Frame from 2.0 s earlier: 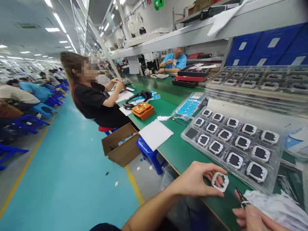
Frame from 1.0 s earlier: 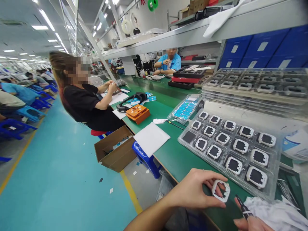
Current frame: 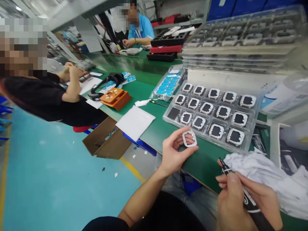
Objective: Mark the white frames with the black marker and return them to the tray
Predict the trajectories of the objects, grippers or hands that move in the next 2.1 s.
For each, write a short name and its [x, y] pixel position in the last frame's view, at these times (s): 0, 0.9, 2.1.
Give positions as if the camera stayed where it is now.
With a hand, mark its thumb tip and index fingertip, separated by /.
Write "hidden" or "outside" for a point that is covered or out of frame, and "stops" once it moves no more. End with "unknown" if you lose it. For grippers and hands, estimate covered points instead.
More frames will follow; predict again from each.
black marker: hidden [248, 202] [241, 195]
white square frame: [189, 139] [191, 138] [175, 113]
left hand: [203, 149]/[190, 128] [200, 146]/[193, 129] [180, 117]/[181, 107]

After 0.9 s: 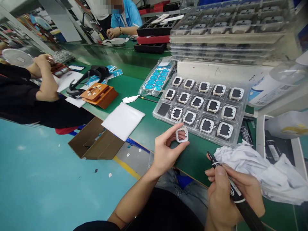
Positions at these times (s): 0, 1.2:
black marker: [236, 194] [230, 187]
white square frame: [182, 134] [165, 108]
left hand: [191, 142]/[183, 124] [170, 112]/[171, 101]
right hand: [217, 163]/[219, 166] [217, 165]/[212, 167]

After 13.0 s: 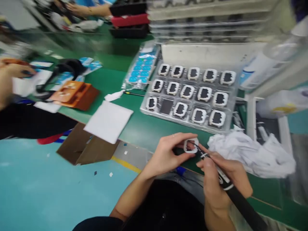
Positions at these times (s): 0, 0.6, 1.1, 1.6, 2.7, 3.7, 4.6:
black marker: hidden [226, 185] [224, 184] [220, 186] [225, 186] [229, 187] [232, 189]

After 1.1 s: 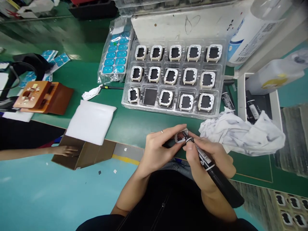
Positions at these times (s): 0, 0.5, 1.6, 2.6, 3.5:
black marker: [213, 171] [209, 174] [214, 172] [218, 174] [221, 174]
left hand: [183, 139]/[188, 126] [183, 140]/[187, 127] [184, 142]/[187, 126] [184, 141]/[188, 127] [189, 146]/[187, 124]
right hand: [188, 141]/[191, 143] [187, 141]/[188, 144] [189, 143]/[191, 143] [191, 142]/[193, 146] [193, 146]/[197, 146]

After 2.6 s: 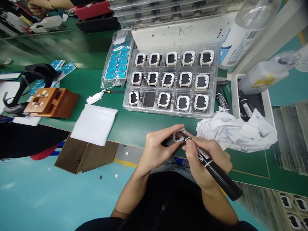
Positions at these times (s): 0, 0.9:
left hand: [181, 139]/[185, 126] [186, 144]/[183, 123]

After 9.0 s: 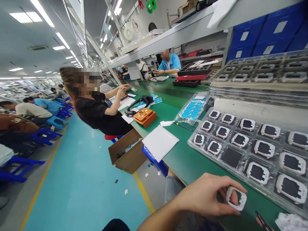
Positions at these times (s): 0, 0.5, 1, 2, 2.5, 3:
white square frame: [236, 198] [236, 195] [237, 199] [237, 204] stops
left hand: [259, 230]/[250, 196] [256, 228]/[251, 191] [243, 216]/[240, 194] [240, 215]/[243, 200] [240, 215]/[243, 200] [244, 219]/[242, 201]

